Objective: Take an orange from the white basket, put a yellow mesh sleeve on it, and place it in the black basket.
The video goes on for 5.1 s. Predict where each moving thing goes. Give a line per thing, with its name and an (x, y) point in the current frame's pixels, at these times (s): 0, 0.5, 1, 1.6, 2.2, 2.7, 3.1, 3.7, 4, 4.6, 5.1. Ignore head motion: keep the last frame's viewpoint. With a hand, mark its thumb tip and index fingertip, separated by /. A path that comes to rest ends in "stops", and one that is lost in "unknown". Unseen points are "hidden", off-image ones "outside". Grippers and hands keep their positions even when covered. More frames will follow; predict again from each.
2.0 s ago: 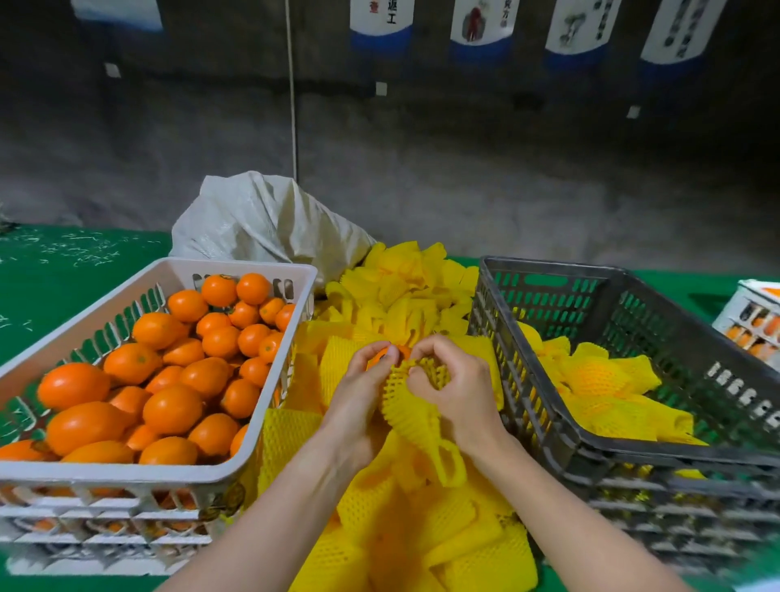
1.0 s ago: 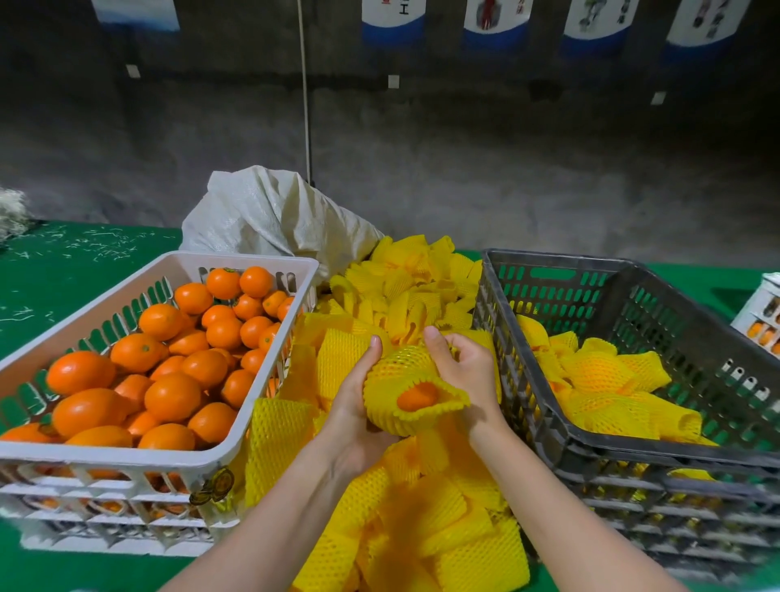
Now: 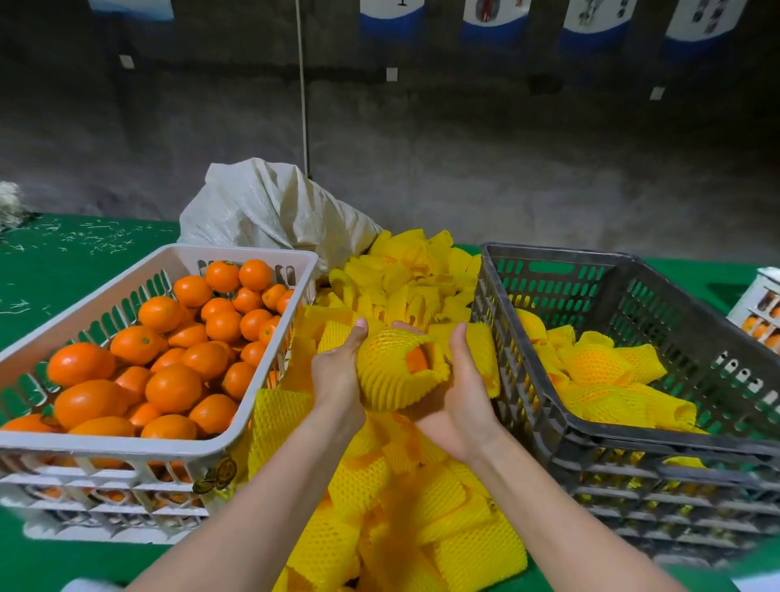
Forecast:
orange: (397, 367) (406, 355) (576, 272) (549, 329) hidden hidden hidden hidden hidden hidden hidden
yellow mesh sleeve: (397, 369) (405, 358) (580, 268) (543, 326) hidden hidden hidden hidden hidden hidden hidden
orange: (174, 387) (174, 387) (174, 387) (174, 387) (174, 387) (174, 387) (174, 387) (174, 387) (174, 387) (202, 369) (302, 321)
yellow mesh sleeve: hidden hidden hidden hidden hidden (399, 334) (363, 344) (307, 343) (261, 329) (236, 356) (290, 386)
left hand: (366, 320)/(366, 346) (396, 340)/(420, 336) (549, 301)/(550, 310) (563, 330)/(557, 336) (437, 296)/(445, 301) (329, 340)/(334, 339) (360, 333)/(351, 309) (318, 342)/(288, 351) (245, 291)/(255, 310) (201, 368)/(190, 341) (292, 304)/(313, 313)
right hand: (442, 319)/(387, 321) (377, 396)/(399, 301) (572, 236)/(571, 247) (554, 302)/(564, 318) (446, 220)/(449, 212) (405, 331)/(411, 316) (368, 322)/(370, 278) (313, 306)/(321, 322) (292, 278)/(282, 287) (242, 311)/(233, 323) (294, 329)/(285, 338)

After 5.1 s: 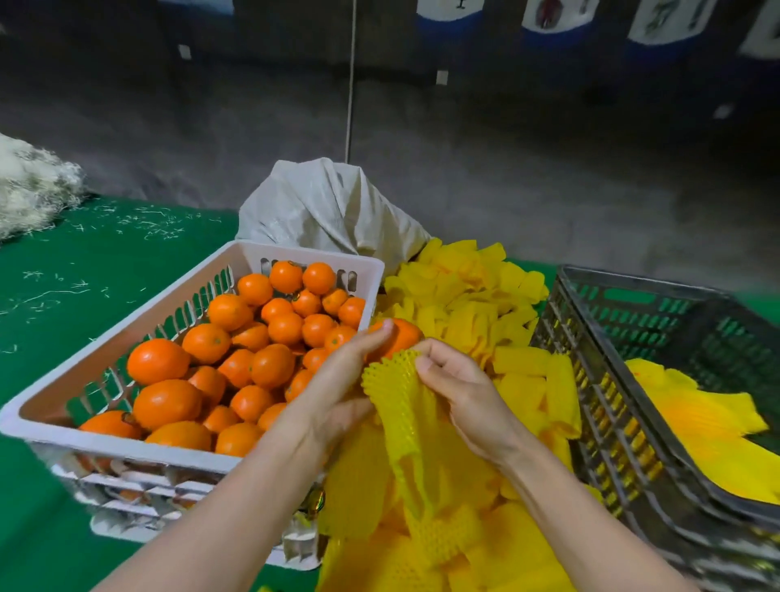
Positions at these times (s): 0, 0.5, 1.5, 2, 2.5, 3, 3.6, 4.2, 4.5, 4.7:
orange: (395, 342) (429, 374) (450, 397) (456, 404) (463, 393) (471, 406) (469, 418) (589, 368) (721, 326) (658, 347)
yellow mesh sleeve: (405, 421) (489, 432) (467, 400) (468, 407) (471, 400) (476, 404) (474, 413) (604, 375) (731, 322) (665, 345)
left hand: (400, 327)/(414, 336) (444, 362)/(436, 341) (426, 342)/(469, 357) (420, 331)/(429, 365) (429, 338)/(436, 372) (443, 346)/(456, 377) (503, 391)/(464, 379) (510, 332)/(547, 345) (690, 376)/(683, 387) (684, 399)/(682, 398)
right hand: (410, 358)/(397, 366) (477, 370)/(468, 379) (482, 349)/(478, 380) (493, 358)/(454, 381) (493, 353)/(445, 366) (490, 364)/(466, 373) (497, 370)/(504, 346) (580, 388)/(589, 324) (704, 307)/(737, 287) (640, 331)/(656, 315)

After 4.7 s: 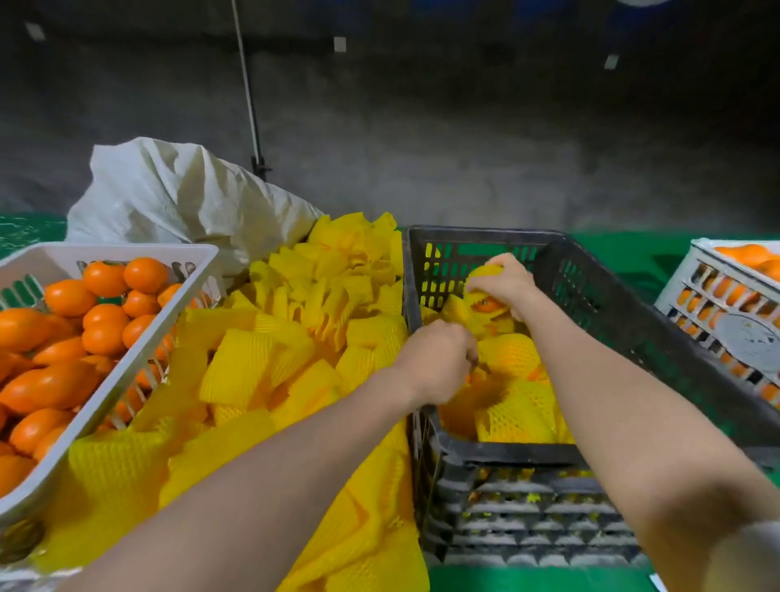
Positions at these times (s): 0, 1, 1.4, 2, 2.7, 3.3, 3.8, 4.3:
orange: (58, 386) (58, 386) (58, 386) (58, 386) (71, 380) (76, 327) (178, 366) (182, 386)
yellow mesh sleeve: hidden hidden (229, 364) (130, 401) (79, 381) (71, 416) (214, 431) (202, 401)
left hand: (471, 348)/(476, 348) (228, 317)/(241, 302) (88, 362)/(95, 353) (137, 376)/(130, 381) (88, 393)/(70, 365) (78, 327)/(110, 290) (174, 353)/(214, 344) (173, 344)/(234, 337)
right hand: (464, 285)/(483, 266) (273, 308)/(278, 293) (226, 378)/(230, 372) (123, 371)/(125, 322) (94, 340)/(77, 334) (95, 357)/(82, 362) (199, 371)/(193, 379) (208, 330)/(235, 352)

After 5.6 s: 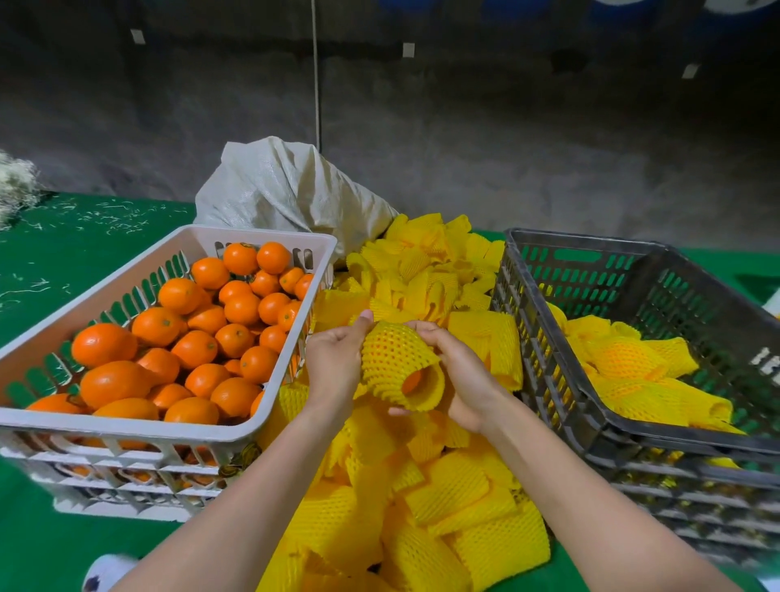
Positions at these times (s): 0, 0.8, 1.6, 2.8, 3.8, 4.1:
orange: (400, 365) (558, 323) hidden hidden hidden hidden
yellow mesh sleeve: (402, 365) (531, 317) (578, 313) hidden hidden hidden
orange: (258, 405) hidden hidden hidden hidden (266, 307)
yellow mesh sleeve: hidden hidden hidden (380, 396) (338, 338) (353, 359)
left hand: (368, 305)/(368, 347) (476, 276)/(489, 290) (589, 337)/(597, 328) (343, 340)/(340, 326) unknown
right hand: (409, 329)/(392, 329) (526, 302)/(513, 274) (557, 309)/(593, 288) (393, 383)/(415, 369) (345, 284)/(340, 283) (353, 310)/(348, 312)

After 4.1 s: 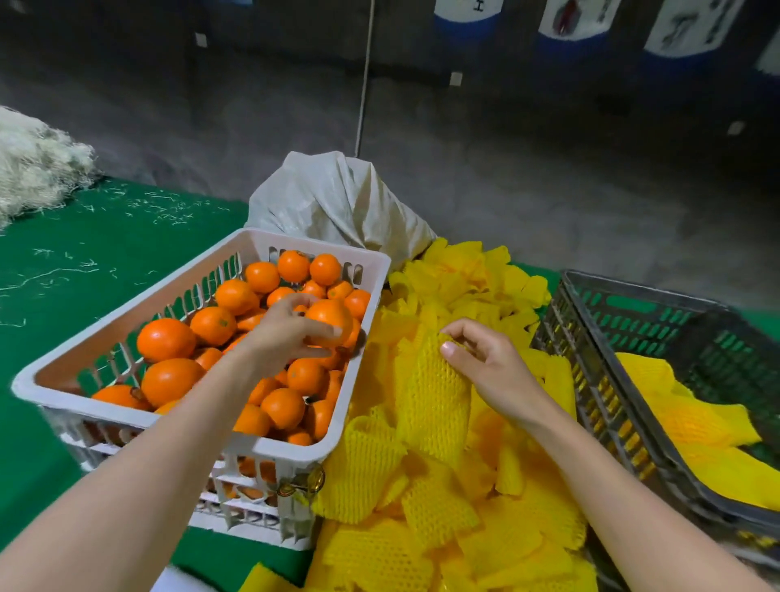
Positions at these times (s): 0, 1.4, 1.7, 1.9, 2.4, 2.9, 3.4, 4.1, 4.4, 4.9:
orange: (328, 322) (465, 399) (470, 389) (478, 396) (481, 395) (488, 402) (495, 415) (511, 422) (584, 371) (746, 365)
yellow mesh sleeve: (435, 393) (458, 410) (473, 395) (491, 401) (488, 397) (489, 401) (495, 411) (511, 416) (581, 372) (741, 361)
left hand: (351, 331)/(337, 300) (451, 350)/(452, 353) (443, 339)/(467, 352) (463, 345)/(491, 357) (454, 335)/(471, 378) (458, 339)/(460, 380) (472, 347)/(483, 393) (525, 378)/(536, 395) (576, 325)/(584, 338) (697, 399)/(688, 396)
right hand: (437, 342)/(436, 345) (495, 365)/(487, 372) (510, 342)/(508, 372) (502, 345)/(501, 377) (510, 363)/(465, 368) (507, 363)/(467, 363) (504, 380)/(490, 376) (539, 368)/(535, 362) (559, 382)/(574, 323) (717, 358)/(746, 337)

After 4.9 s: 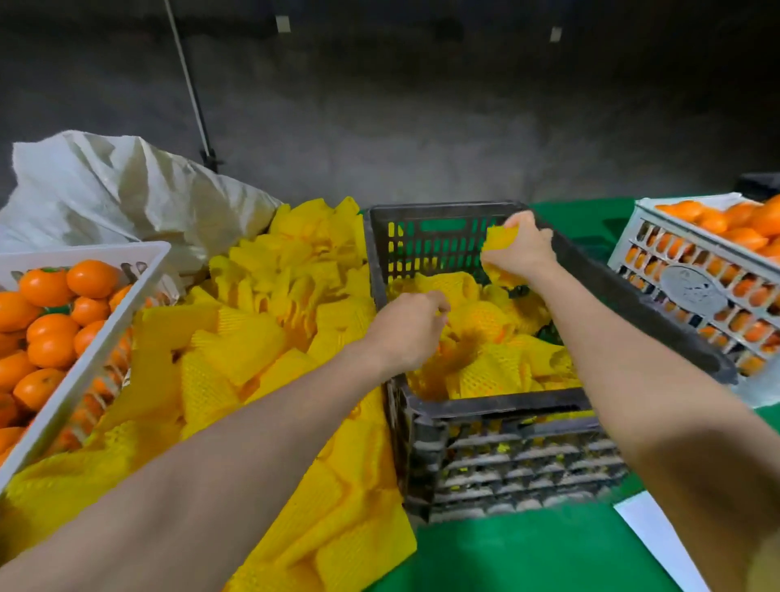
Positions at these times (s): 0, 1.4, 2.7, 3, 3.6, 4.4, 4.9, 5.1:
orange: (3, 472) (3, 472) hidden (21, 387) (58, 353) (199, 372) (195, 383) (196, 394)
yellow mesh sleeve: hidden hidden outside outside (46, 452) (209, 423) (171, 399) (182, 406)
left hand: (444, 307)/(445, 305) (169, 392)/(167, 361) unknown
right hand: (483, 258)/(504, 231) (222, 368)/(204, 354) outside (16, 344)/outside (22, 367)/outside (201, 332)/(186, 357) (214, 331)/(195, 364) (198, 339)/(203, 380)

